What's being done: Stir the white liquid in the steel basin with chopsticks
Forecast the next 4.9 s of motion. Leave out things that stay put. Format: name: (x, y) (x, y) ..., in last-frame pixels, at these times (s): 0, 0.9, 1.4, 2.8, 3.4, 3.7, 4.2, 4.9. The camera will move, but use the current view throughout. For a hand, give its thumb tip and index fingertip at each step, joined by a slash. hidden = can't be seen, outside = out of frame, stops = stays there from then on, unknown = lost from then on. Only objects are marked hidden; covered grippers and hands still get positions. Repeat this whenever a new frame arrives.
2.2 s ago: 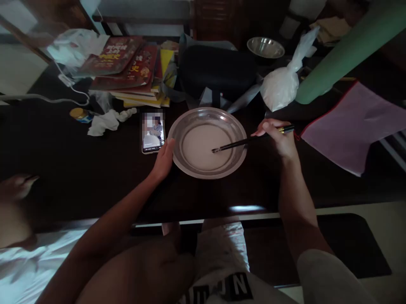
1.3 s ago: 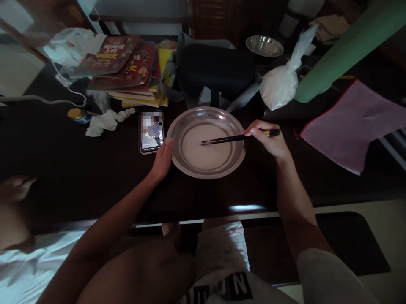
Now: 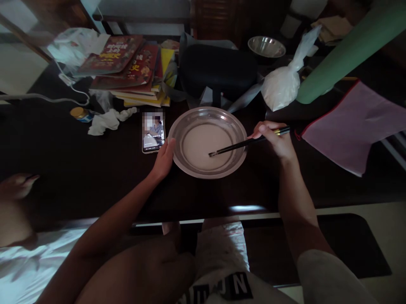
pair of black chopsticks: (249, 142) (239, 141) (252, 137) (247, 137) (243, 142) (245, 143) (242, 138) (240, 140)
right hand: (257, 126)/(252, 138) (252, 131)/(247, 138) (259, 124)/(255, 134) (255, 127)/(251, 135) (254, 130)/(250, 138) (254, 129)/(250, 139) (252, 130)/(248, 136) (250, 132)/(246, 138)

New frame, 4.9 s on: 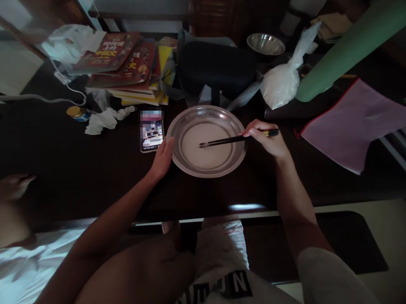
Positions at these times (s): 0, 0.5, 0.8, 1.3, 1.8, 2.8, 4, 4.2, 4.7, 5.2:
pair of black chopsticks: (239, 139) (251, 137) (245, 135) (251, 139) (240, 140) (248, 141) (239, 139) (251, 139) (240, 141) (247, 134)
right hand: (250, 130)/(246, 137) (258, 124)/(253, 134) (254, 126)/(250, 134) (259, 124)/(253, 136) (250, 130)/(247, 137) (255, 126)/(251, 137) (251, 130)/(246, 137) (258, 124)/(253, 135) (251, 130)/(247, 138) (255, 125)/(251, 133)

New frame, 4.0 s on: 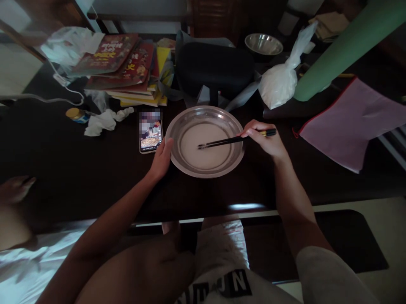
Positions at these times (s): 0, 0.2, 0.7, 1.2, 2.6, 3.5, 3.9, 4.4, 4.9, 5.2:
pair of black chopsticks: (237, 139) (249, 139) (238, 141) (245, 134) (240, 137) (248, 139) (244, 141) (239, 137) (250, 139) (249, 135)
right hand: (248, 130)/(244, 137) (255, 124)/(251, 135) (249, 130)/(245, 138) (253, 126)/(249, 134) (250, 129)/(246, 135) (255, 125)/(249, 136) (252, 127)/(248, 137) (249, 130)/(246, 135) (255, 125)/(250, 136) (255, 125)/(250, 133)

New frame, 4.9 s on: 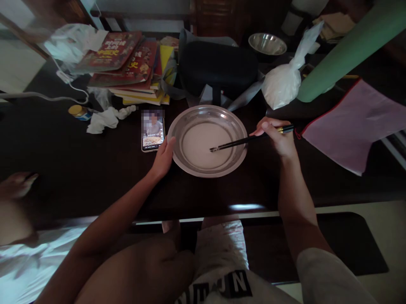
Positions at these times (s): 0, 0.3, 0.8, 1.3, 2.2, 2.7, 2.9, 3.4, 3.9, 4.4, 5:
pair of black chopsticks: (252, 139) (251, 135) (250, 140) (240, 139) (253, 138) (242, 142) (250, 137) (243, 142) (243, 136) (250, 140) (247, 136)
right hand: (258, 124)/(253, 135) (258, 124)/(253, 133) (257, 125)/(252, 135) (251, 131)/(246, 137) (260, 123)/(254, 135) (252, 130)/(247, 138) (256, 125)/(251, 135) (252, 129)/(247, 139) (251, 129)/(247, 135) (256, 126)/(251, 136) (255, 126)/(250, 134)

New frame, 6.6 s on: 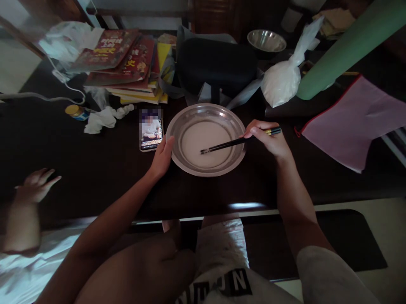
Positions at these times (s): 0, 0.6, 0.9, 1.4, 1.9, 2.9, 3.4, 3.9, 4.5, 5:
pair of black chopsticks: (241, 141) (249, 139) (252, 138) (241, 140) (250, 135) (240, 137) (249, 131) (250, 138) (246, 133) (252, 137)
right hand: (252, 128)/(247, 137) (257, 124)/(251, 135) (258, 123)/(252, 134) (251, 128)/(246, 137) (258, 123)/(251, 133) (251, 128)/(246, 135) (257, 121)/(251, 129) (258, 121)/(250, 132) (254, 124)/(249, 131) (258, 122)/(252, 131)

